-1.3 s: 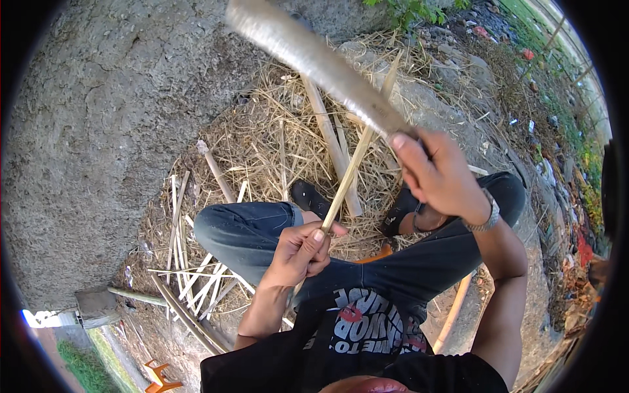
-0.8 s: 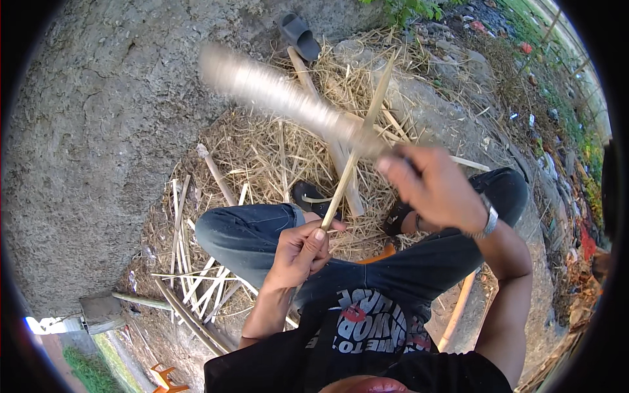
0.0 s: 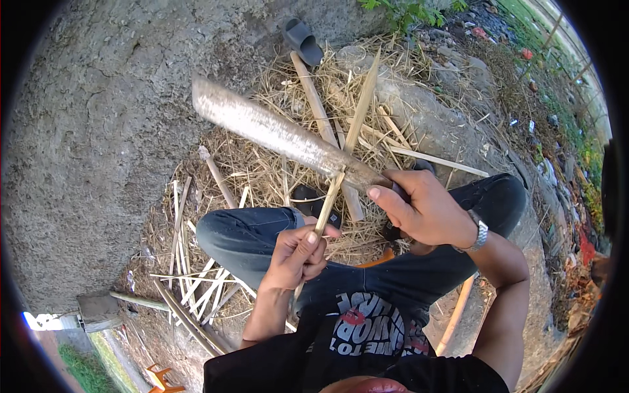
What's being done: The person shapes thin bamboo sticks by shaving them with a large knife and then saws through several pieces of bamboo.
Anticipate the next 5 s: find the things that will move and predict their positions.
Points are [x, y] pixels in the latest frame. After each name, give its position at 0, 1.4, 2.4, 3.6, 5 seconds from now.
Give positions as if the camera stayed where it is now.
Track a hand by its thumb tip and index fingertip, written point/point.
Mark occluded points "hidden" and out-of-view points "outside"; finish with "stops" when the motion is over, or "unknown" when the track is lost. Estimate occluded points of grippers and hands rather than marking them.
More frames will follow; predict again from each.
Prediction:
large knife with wooden handle: [310, 149] [333, 90] [296, 148] [403, 99] [298, 159]
thin bamboo stick: [341, 175] [342, 179] [286, 180] [349, 209] [302, 172]
left hand: [312, 228]/[337, 229] [313, 232]/[335, 240] [277, 218]/[302, 222] [314, 266]/[330, 273] [304, 217]/[312, 222]
right hand: [374, 187]/[382, 192] [376, 154]/[383, 168] [360, 197]/[370, 220] [378, 133]/[383, 131] [322, 170]/[342, 154]

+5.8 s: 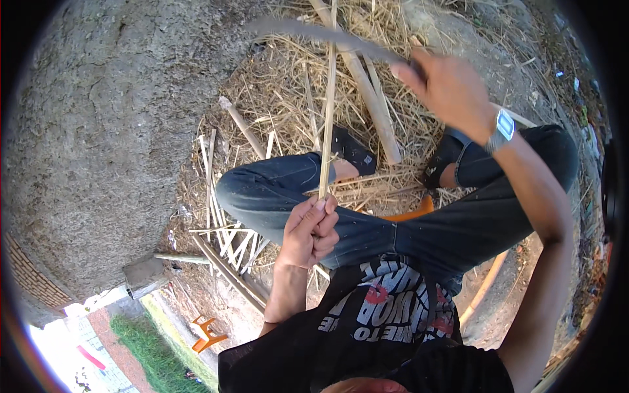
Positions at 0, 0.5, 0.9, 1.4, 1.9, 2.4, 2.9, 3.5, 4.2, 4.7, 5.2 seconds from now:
large knife with wooden handle: [349, 41] [324, 155] [424, 17] [333, 59] [322, 117] [321, 169] [321, 169] [330, 78] outside hidden outside
thin bamboo stick: [330, 108] [346, 102] [336, 116] [329, 116] [353, 112] [358, 106] [355, 103] [340, 100] [330, 57] outside outside
left hand: [320, 196]/[327, 209] [333, 190]/[338, 200] [311, 235]/[316, 247] [315, 221]/[326, 234] [329, 216]/[334, 230] [341, 202]/[348, 209] [334, 208]/[340, 212] [325, 216]/[335, 225] [322, 203]/[333, 227] [387, 111]/[406, 119] [401, 43]/[414, 62]
right hand: [391, 76]/[411, 69] [367, 166]/[388, 142] [436, 34]/[458, 51] [399, 86]/[422, 93] [377, 134]/[395, 112] [364, 171]/[375, 145] [366, 170]/[371, 143] [387, 113]/[396, 91] [438, 22]/[444, 37] outside [426, 18]/[432, 13]

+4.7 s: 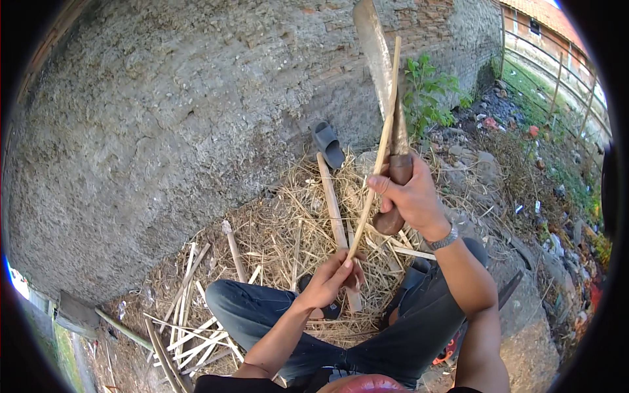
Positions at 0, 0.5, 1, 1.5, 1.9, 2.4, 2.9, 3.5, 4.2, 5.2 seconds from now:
large knife with wooden handle: [390, 103] [378, 141] [381, 142] [386, 154] [445, 139] [389, 164] [391, 156] [342, 194] [321, 226] [331, 201]
thin bamboo stick: [379, 162] [376, 192] [363, 209] [371, 225] [339, 204] [353, 202] [358, 204] [362, 198] [358, 206] [354, 205]
left hand: [352, 256]/[363, 263] [364, 219]/[370, 229] [350, 221]/[364, 234] [361, 232]/[376, 233] [307, 262]/[314, 260] [311, 258]/[314, 254] [314, 257]/[317, 252] [321, 259]/[322, 255] [331, 264]/[335, 251] [328, 264]/[335, 256]
right hand: [370, 178]/[383, 165] [376, 207]/[384, 202] [378, 203]/[388, 201] [376, 212]/[383, 204] [446, 156]/[430, 165] [401, 191]/[405, 206] [400, 186]/[402, 200] [367, 226]/[377, 234] [352, 251]/[364, 252] [357, 238]/[370, 243]

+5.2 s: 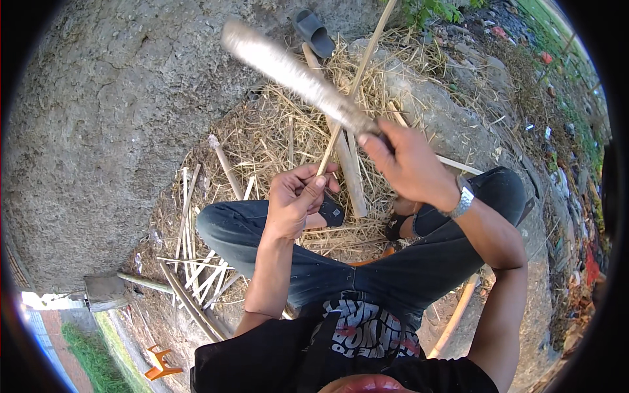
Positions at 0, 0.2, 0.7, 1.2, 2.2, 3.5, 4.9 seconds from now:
large knife with wooden handle: [319, 93] [303, 129] [336, 86] [322, 118] [314, 161] [356, 74] [389, 67]
thin bamboo stick: [352, 96] [348, 95] [301, 111] [259, 135] [331, 121] [230, 155] [298, 152]
left hand: [323, 176]/[331, 164] [323, 177]/[330, 168] [312, 168]/[319, 154] [322, 179]/[319, 171] [304, 174]/[312, 174] [223, 160]/[227, 136] [292, 167]/[296, 155]
right hand: [359, 142]/[377, 147] [351, 163]/[366, 165] [356, 160]/[365, 158] [374, 172]/[386, 153] [353, 177]/[367, 151] [370, 154]/[380, 130] [405, 113]/[430, 104]

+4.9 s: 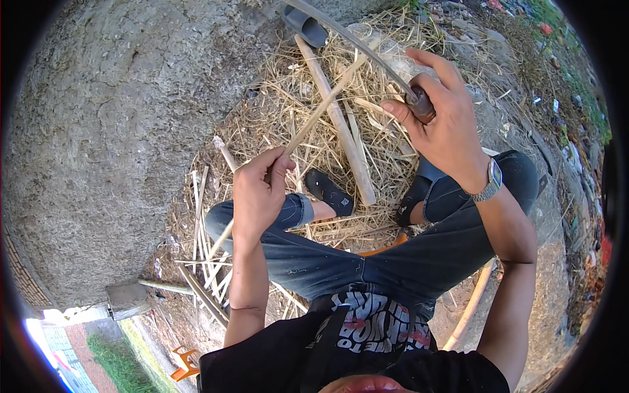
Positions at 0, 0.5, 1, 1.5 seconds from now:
large knife with wooden handle: [366, 49] [293, 157] [295, 159] [292, 155]
thin bamboo stick: [290, 147] [308, 142] [315, 139] [317, 153]
left hand: [285, 163]/[289, 151] [309, 168]/[321, 168] [310, 176]/[321, 171] [315, 187]/[321, 173]
right hand: [389, 96]/[417, 83] [340, 176]/[370, 145] [346, 172]/[369, 136] [332, 157]/[357, 128]

